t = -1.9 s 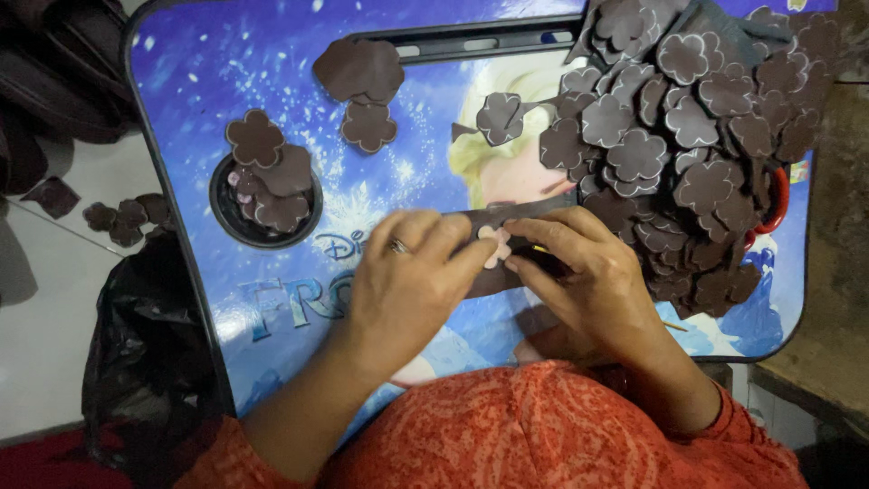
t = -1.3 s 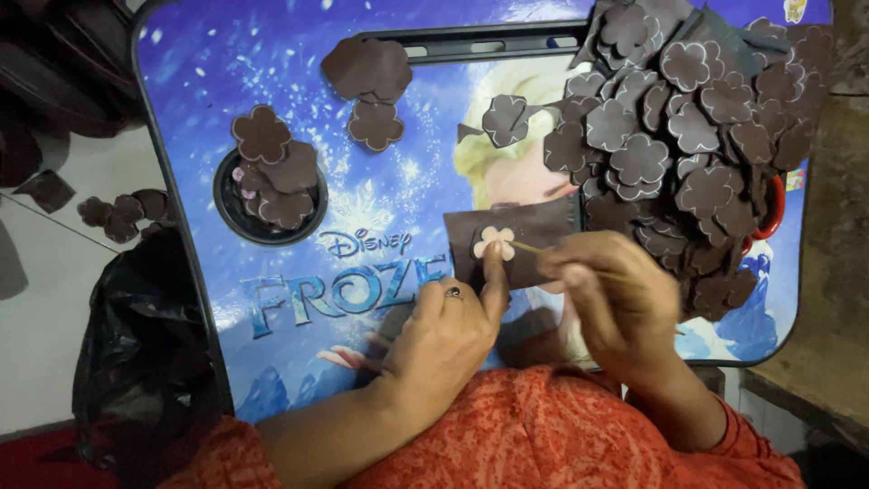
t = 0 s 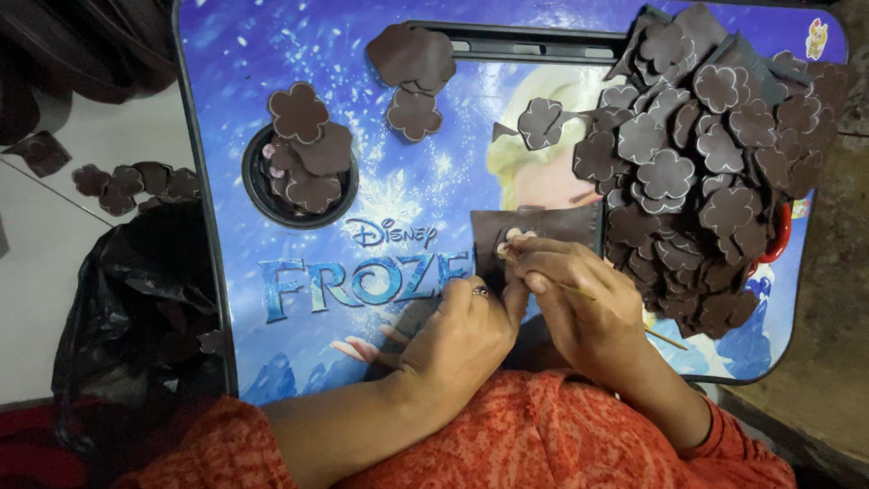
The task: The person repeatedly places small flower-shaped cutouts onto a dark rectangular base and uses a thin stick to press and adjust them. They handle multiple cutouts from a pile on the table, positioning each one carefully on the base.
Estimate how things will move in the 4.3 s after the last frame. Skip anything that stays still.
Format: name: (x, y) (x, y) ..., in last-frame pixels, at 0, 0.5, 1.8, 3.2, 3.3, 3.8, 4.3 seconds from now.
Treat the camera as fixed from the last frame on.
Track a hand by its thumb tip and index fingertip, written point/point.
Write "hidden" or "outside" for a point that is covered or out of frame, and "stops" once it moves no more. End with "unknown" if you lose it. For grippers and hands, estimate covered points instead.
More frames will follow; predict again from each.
thin yellow stick pen: (557, 280) (560, 271) (575, 259) (585, 262) (583, 260) (578, 271) (576, 274)
left hand: (497, 307)/(499, 276) (494, 304)/(505, 262) (494, 302)/(502, 250) (490, 295)/(513, 239) (488, 295)/(511, 239) (487, 292)/(513, 236) (491, 269)/(514, 233)
right hand: (529, 270)/(532, 260) (533, 261)/(531, 255) (554, 247)/(553, 241) (569, 248)/(560, 241) (568, 247)/(558, 241) (561, 259)/(553, 253) (558, 262)/(556, 257)

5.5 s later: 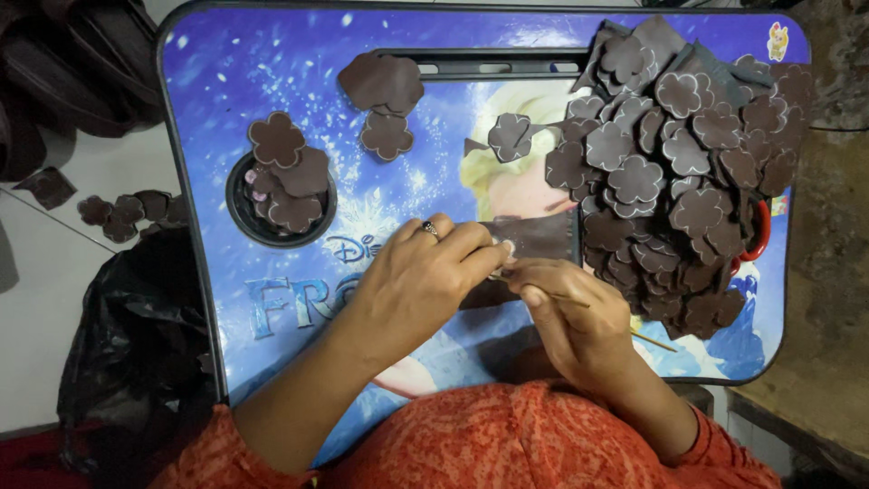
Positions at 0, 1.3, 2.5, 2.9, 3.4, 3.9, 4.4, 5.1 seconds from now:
pink flower template: (501, 257) (502, 255) (499, 258) (496, 257) (472, 224) (467, 229) (494, 254) (488, 249)
thin yellow stick pen: (546, 292) (545, 295) (554, 291) (586, 276) (551, 268) (519, 261) (510, 222) (496, 166)
brown leather piece: hidden hidden (514, 260) (508, 262) (508, 262) (529, 271) (722, 179) hidden
left hand: (478, 273)/(501, 249) (492, 271)/(500, 248) (489, 272)/(498, 249) (486, 275)/(496, 233) (458, 226)/(455, 206) (453, 225)/(459, 207) (476, 258)/(489, 240) (396, 115)/(368, 41)
right hand: (527, 284)/(525, 280) (529, 287)/(527, 284) (535, 279)/(536, 278) (576, 266)/(562, 255) (570, 257)/(557, 247) (495, 279)/(512, 251) (712, 192)/(740, 169) (503, 163)/(499, 129)

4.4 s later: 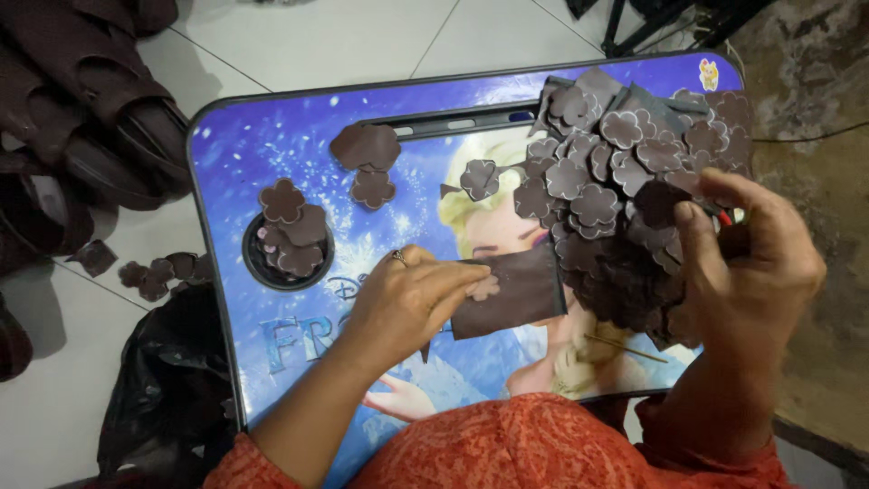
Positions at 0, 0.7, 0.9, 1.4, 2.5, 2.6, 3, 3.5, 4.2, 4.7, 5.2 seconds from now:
pink flower template: (482, 285) (476, 282) (476, 282) (476, 282) (476, 282) (476, 282) (476, 282) (476, 282) (476, 282) (479, 283) (514, 267)
thin yellow stick pen: (499, 255) (481, 206) (496, 209) (539, 218) (531, 179) (532, 180) (538, 180) (547, 180) (535, 179) (492, 284) hidden
brown leather piece: hidden hidden hidden hidden hidden hidden hidden hidden hidden (345, 181) (362, 169)
leather piece with flower outline: (478, 178) (476, 178) (494, 191) (531, 190) hidden hidden hidden hidden hidden hidden hidden
leather piece with flower outline: hidden hidden hidden (500, 158) (476, 199) (476, 198) (477, 197) (477, 195) (491, 175) stops
stack of plain brown leather pieces: (365, 145) (370, 144) (372, 142) (370, 176) (359, 178) (359, 178) (359, 178) (359, 178) (359, 178) (364, 172) (360, 171)
left hand: (470, 290)/(480, 273) (387, 171)/(358, 115) (394, 166)/(365, 120) (392, 197)/(362, 154) (456, 195)/(464, 175) (451, 194)/(460, 171) (458, 198)/(462, 171) (458, 194)/(462, 169) (355, 155)/(349, 128) (359, 183)/(333, 145) (363, 177)/(354, 169)
right hand: (675, 212)/(694, 190) (486, 203)/(479, 174) (513, 185)/(505, 186) (530, 216)/(533, 202) (495, 197)/(492, 189) (495, 197)/(492, 189) (521, 187)/(500, 177) (534, 195)/(505, 184) (515, 190)/(528, 162) (487, 303)/(483, 262) (518, 272)/(521, 252)

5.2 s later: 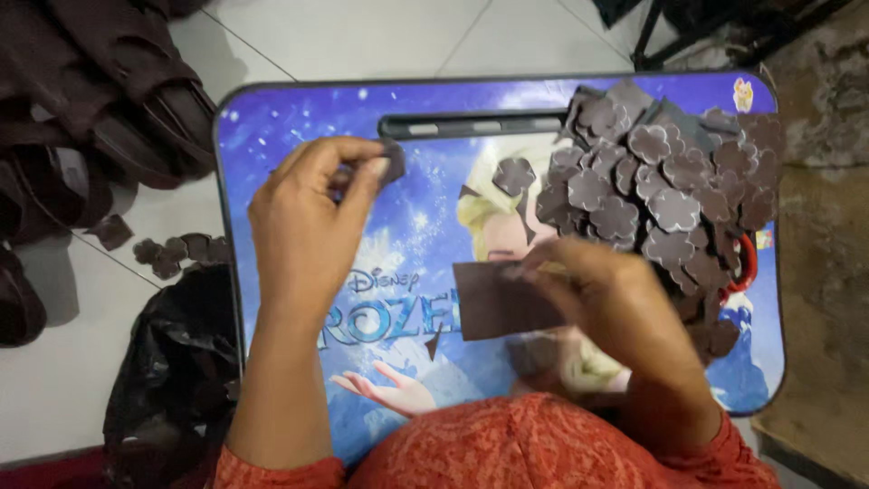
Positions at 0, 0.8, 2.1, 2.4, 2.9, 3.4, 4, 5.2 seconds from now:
pink flower template: (530, 273) (514, 292) stops
thin yellow stick pen: hidden hidden (580, 299) (553, 314) (557, 310) (557, 310) (556, 312) (554, 333)
brown leather piece: (384, 163) (504, 291) stops
left hand: (385, 172)/(377, 162) (497, 309)/(505, 265) (490, 312)/(494, 280) (489, 312)/(492, 280) (486, 312)/(487, 281) (484, 310)/(488, 282) (484, 307)/(487, 284) (494, 348)/(506, 294)
right hand: (532, 278)/(536, 258) (528, 289)/(531, 269) (543, 299)/(551, 279) (522, 312)/(528, 286) (525, 310)/(529, 284) (526, 305)/(528, 283) (525, 306)/(528, 285) (533, 324)/(531, 291)

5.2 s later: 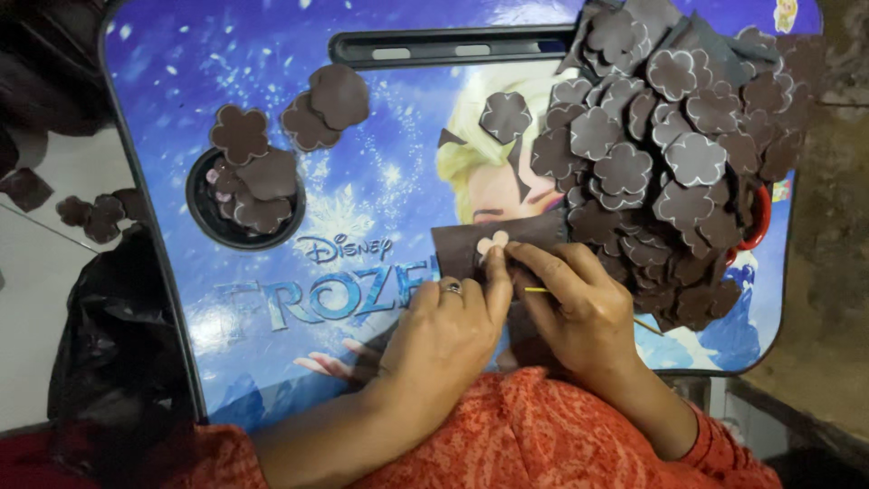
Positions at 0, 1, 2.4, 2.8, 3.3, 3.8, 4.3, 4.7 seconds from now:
thin yellow stick pen: (540, 289) (560, 294) (550, 289) (552, 272) (556, 270) (564, 267) (556, 269) (556, 264)
left hand: (476, 305)/(490, 248) (471, 313)/(494, 254) (483, 317)/(496, 271) (481, 315)/(493, 260) (483, 314)/(492, 260) (484, 316)/(487, 268) (487, 311)/(493, 253) (485, 308)/(491, 253)
right hand: (518, 280)/(518, 245) (530, 274)/(524, 268) (521, 272)/(517, 265) (527, 256)/(521, 250) (534, 254)/(527, 250) (541, 246)/(537, 243) stops

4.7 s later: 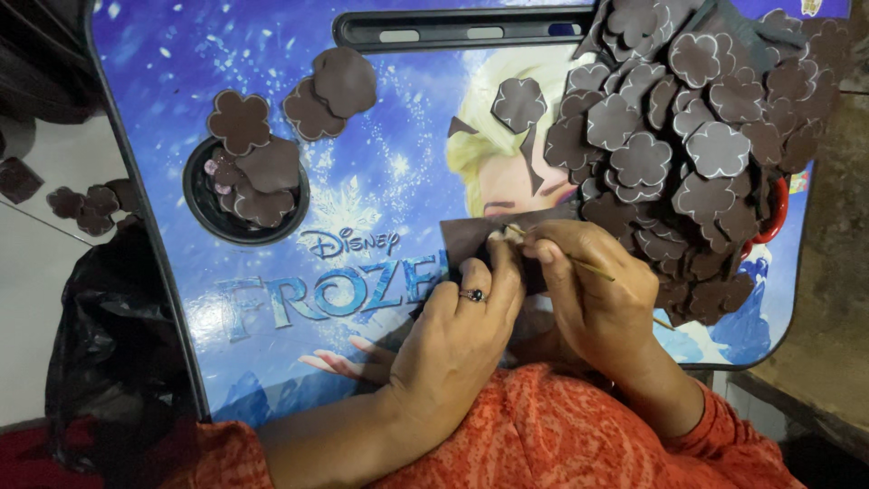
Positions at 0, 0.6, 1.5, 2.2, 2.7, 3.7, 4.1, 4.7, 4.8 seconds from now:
thin yellow stick pen: (565, 257) (585, 260) (577, 264) (586, 276) (576, 278) (569, 290) (558, 286) (549, 291) (551, 291)
brown leather piece: (496, 235) (500, 232) (498, 233) (502, 233) (501, 232) (522, 246) stops
left hand: (491, 301)/(498, 245) (484, 303)/(504, 239) (484, 302)/(504, 240) (481, 296)/(511, 233) (480, 298)/(509, 235) (504, 257)/(503, 246) (485, 257)/(508, 236) stops
right hand: (544, 238)/(541, 235) (562, 244)/(553, 244) (558, 246)/(553, 241) (561, 259)/(560, 254) (554, 262)/(555, 259) (548, 273)/(548, 273) (537, 272)/(536, 267) (526, 276)/(524, 268) (528, 277)/(526, 269)

